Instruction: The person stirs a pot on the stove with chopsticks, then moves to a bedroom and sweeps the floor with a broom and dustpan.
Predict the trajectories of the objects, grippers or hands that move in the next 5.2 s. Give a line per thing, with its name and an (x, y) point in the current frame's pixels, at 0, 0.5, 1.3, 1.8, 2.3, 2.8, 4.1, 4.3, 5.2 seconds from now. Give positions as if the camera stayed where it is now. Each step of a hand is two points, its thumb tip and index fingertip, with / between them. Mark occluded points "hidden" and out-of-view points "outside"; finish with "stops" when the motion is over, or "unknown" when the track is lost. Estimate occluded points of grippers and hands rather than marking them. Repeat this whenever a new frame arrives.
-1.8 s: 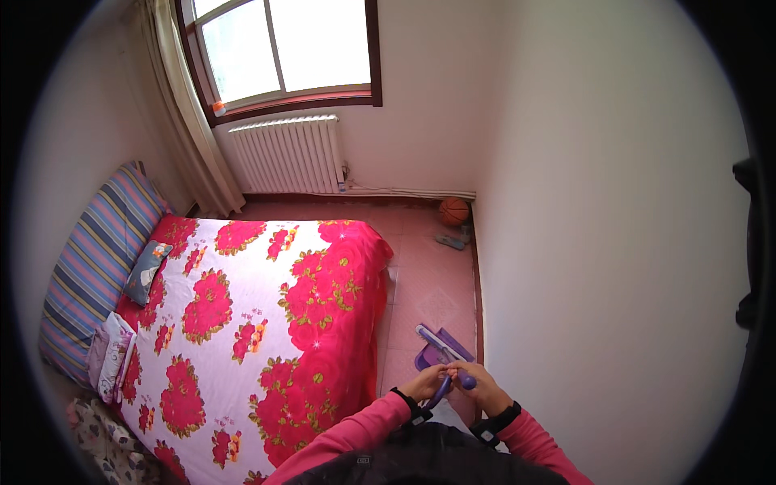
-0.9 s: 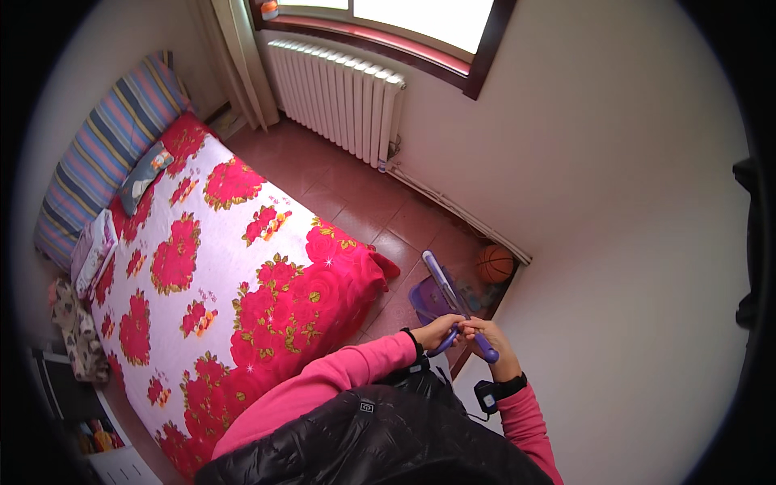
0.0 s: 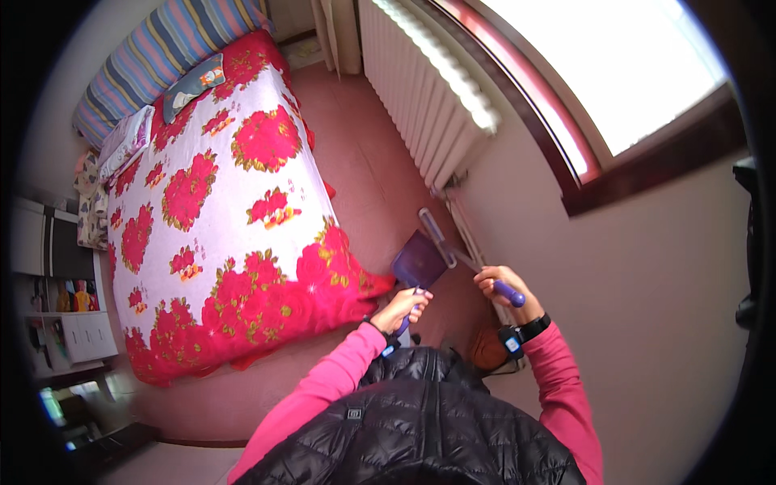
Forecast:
purple broom with metal handle: (444, 245) (375, 131) (333, 58) (309, 50) (302, 38) (352, 61) (397, 126) (386, 116) (423, 182)
purple long-handled dustpan: (420, 262) (372, 166) (332, 87) (304, 59) (307, 45) (311, 33) (360, 67) (366, 83) (390, 136)
left hand: (425, 297)/(429, 296) (387, 207)/(389, 207) (336, 101)/(336, 104) (315, 80)/(313, 81) (301, 60)/(299, 61) (283, 46)/(282, 45) (294, 38)/(299, 37) (304, 38)/(309, 38) (335, 67)/(341, 68)
right hand: (480, 273)/(480, 275) (432, 177)/(433, 179) (359, 72)/(361, 73) (324, 59)/(326, 59) (313, 51)/(315, 51) (363, 76)/(361, 78) (341, 143)/(347, 152) (339, 143)/(345, 149) (362, 207)/(371, 216)

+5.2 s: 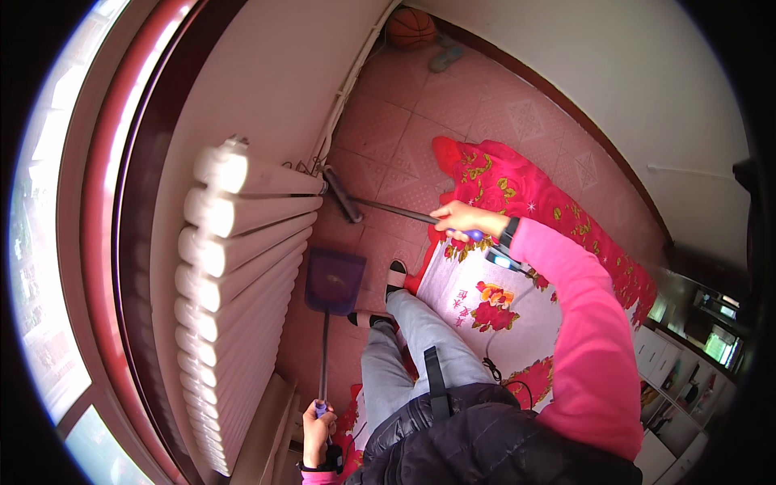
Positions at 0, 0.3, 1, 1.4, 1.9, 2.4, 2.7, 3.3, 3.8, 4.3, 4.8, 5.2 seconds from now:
purple broom with metal handle: (347, 196) (408, 145) (377, 79) (505, 87) (542, 57) (537, 59) (595, 108) (579, 60) (612, 110) (628, 159) (643, 141) (625, 104)
purple long-handled dustpan: (333, 280) (350, 244) (390, 152) (426, 101) (488, 48) (525, 36) (555, 44) (576, 41) (597, 55) (618, 97) (617, 93) (605, 76)
left hand: (334, 416)/(329, 410) (342, 392)/(338, 386) (344, 303)/(343, 293) (390, 199)/(389, 189) (433, 71)/(431, 71) (463, 0)/outside outside outside (572, 5)/(566, 4) (609, 50)/(605, 49) (605, 34)/(601, 33) (601, 22)/(597, 21)
right hand: (443, 229)/(433, 214) (481, 185)/(476, 178) (450, 129)/(441, 124) (564, 146)/(556, 141) (578, 124)/(571, 120) (569, 115)/(564, 113) (606, 148)/(608, 149) (598, 106)/(594, 105) (619, 156)/(614, 150) (633, 201)/(632, 199) (644, 178)/(640, 174) (630, 142)/(630, 142)

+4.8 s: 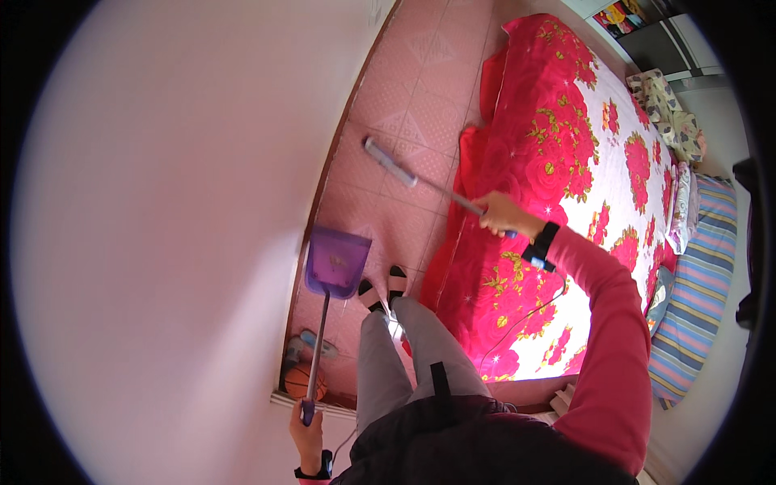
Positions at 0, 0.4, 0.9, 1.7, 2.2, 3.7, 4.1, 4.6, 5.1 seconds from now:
purple broom with metal handle: (395, 165) (340, 224) (434, 44) (462, 18) (469, 4) outside outside outside outside
purple long-handled dustpan: (336, 263) (312, 280) (369, 183) (424, 21) outside outside outside outside outside
left hand: (319, 412)/(310, 403) (309, 425)/(299, 414) (362, 330)/(347, 325) (407, 85)/(395, 83) (415, 22)/(405, 22) outside outside outside outside
right hand: (484, 223)/(471, 217) (417, 230)/(416, 228) (481, 72)/(486, 71) (520, 42)/(517, 42) (545, 30)/(533, 28) outside outside outside outside

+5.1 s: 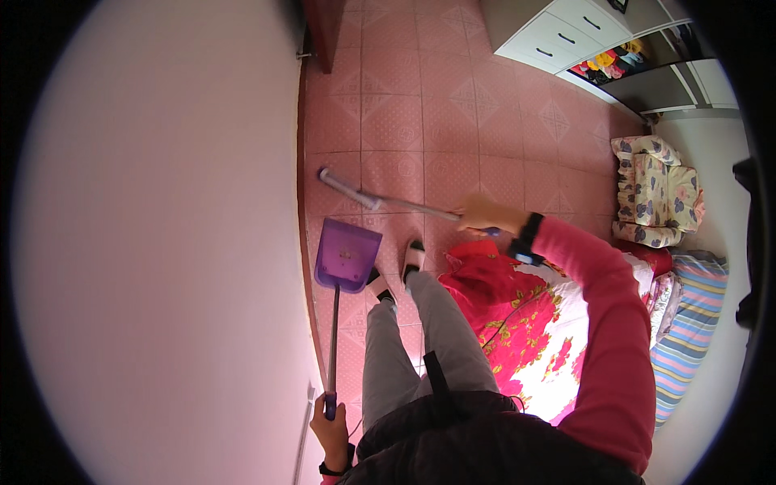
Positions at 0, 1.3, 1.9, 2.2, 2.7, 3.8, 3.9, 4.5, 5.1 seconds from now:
purple broom with metal handle: (354, 192) (526, 187) (558, 117) (581, 230) (615, 175) (636, 217) (634, 215) (651, 180) (634, 113)
purple long-handled dustpan: (347, 256) (447, 34) (492, 58) (546, 90) (597, 123) (610, 118) (609, 119) (628, 126) (627, 109)
left hand: (342, 406)/(329, 396) (369, 47)/(365, 44) (424, 28)/(423, 25) (510, 56)/(506, 52) (574, 86)/(571, 80) (611, 114)/(608, 110) (610, 114)/(607, 110) (634, 130)/(631, 129) (642, 130)/(638, 127)
right hand: (463, 228)/(456, 226) (505, 210)/(504, 216) (531, 173)/(530, 174) (553, 221)/(551, 224) (590, 215)/(589, 214) (621, 214)/(617, 214) (617, 211)/(615, 213) (647, 215)/(644, 212) (643, 154)/(639, 152)

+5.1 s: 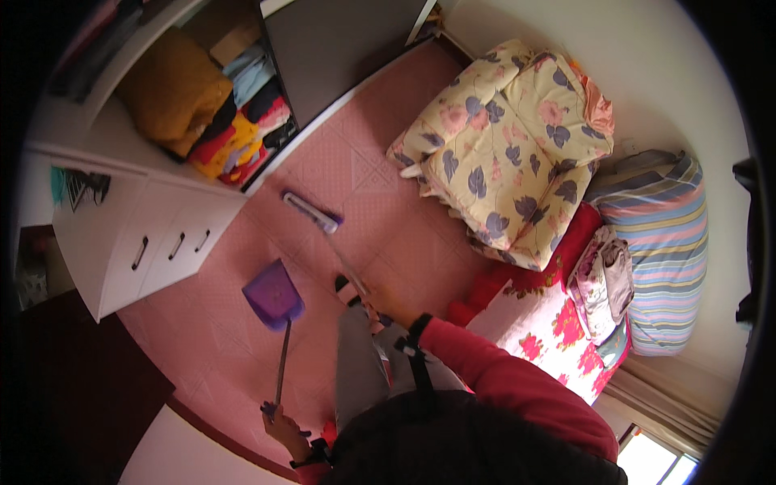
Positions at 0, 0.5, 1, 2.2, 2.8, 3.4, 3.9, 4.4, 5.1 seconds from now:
purple broom with metal handle: (314, 215) (432, 52) (452, 45) (332, 193) (177, 338) (224, 356) (173, 387) (197, 391) (214, 404)
purple long-handled dustpan: (274, 295) (258, 288) (271, 263) (289, 355) (280, 391) (296, 391) stops
left hand: (278, 408)/(272, 405) (264, 383)/(265, 382) (302, 370)/(311, 379) (379, 436)/(375, 436) (337, 455)/(338, 455) (345, 457)/(346, 456) (356, 461)/(350, 466) (254, 376)/(257, 372) (285, 375)/(285, 366)
right hand: (366, 297)/(364, 289) (457, 97)/(459, 100) (456, 78)/(456, 77) (363, 201)/(356, 199) (206, 332)/(207, 331) (246, 342)/(248, 345) (215, 385)/(218, 384) (276, 425)/(260, 401) (282, 385)/(284, 377)

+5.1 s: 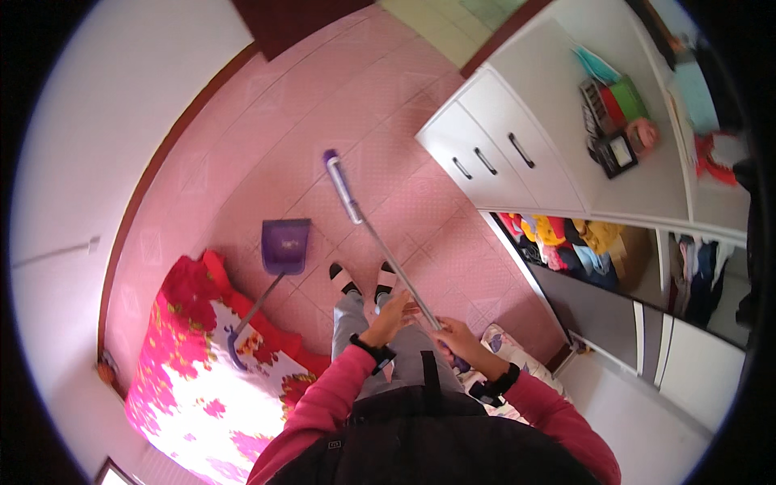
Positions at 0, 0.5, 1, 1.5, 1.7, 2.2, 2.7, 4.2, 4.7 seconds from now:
purple broom with metal handle: (346, 194) (413, 248) (338, 209) (312, 116) (279, 168) (321, 119) (327, 36) (197, 76) outside
purple long-handled dustpan: (285, 246) (285, 246) (277, 244) (263, 244) (242, 247) (235, 221) (253, 194) (216, 152) (257, 85)
left hand: (394, 302)/(400, 300) (250, 362)/(250, 352) (241, 326)/(240, 317) (235, 357)/(235, 357) (242, 361)/(240, 360) (238, 315)/(235, 319) (244, 301)/(240, 299) (187, 180)/(182, 182) (209, 93)/(206, 93)
right hand: (432, 334)/(429, 329) (470, 306)/(467, 309) (382, 225)/(382, 226) (371, 205)/(373, 212) (366, 229)/(363, 226) (399, 111)/(396, 110) (400, 68)/(397, 62) (241, 78)/(238, 78) outside

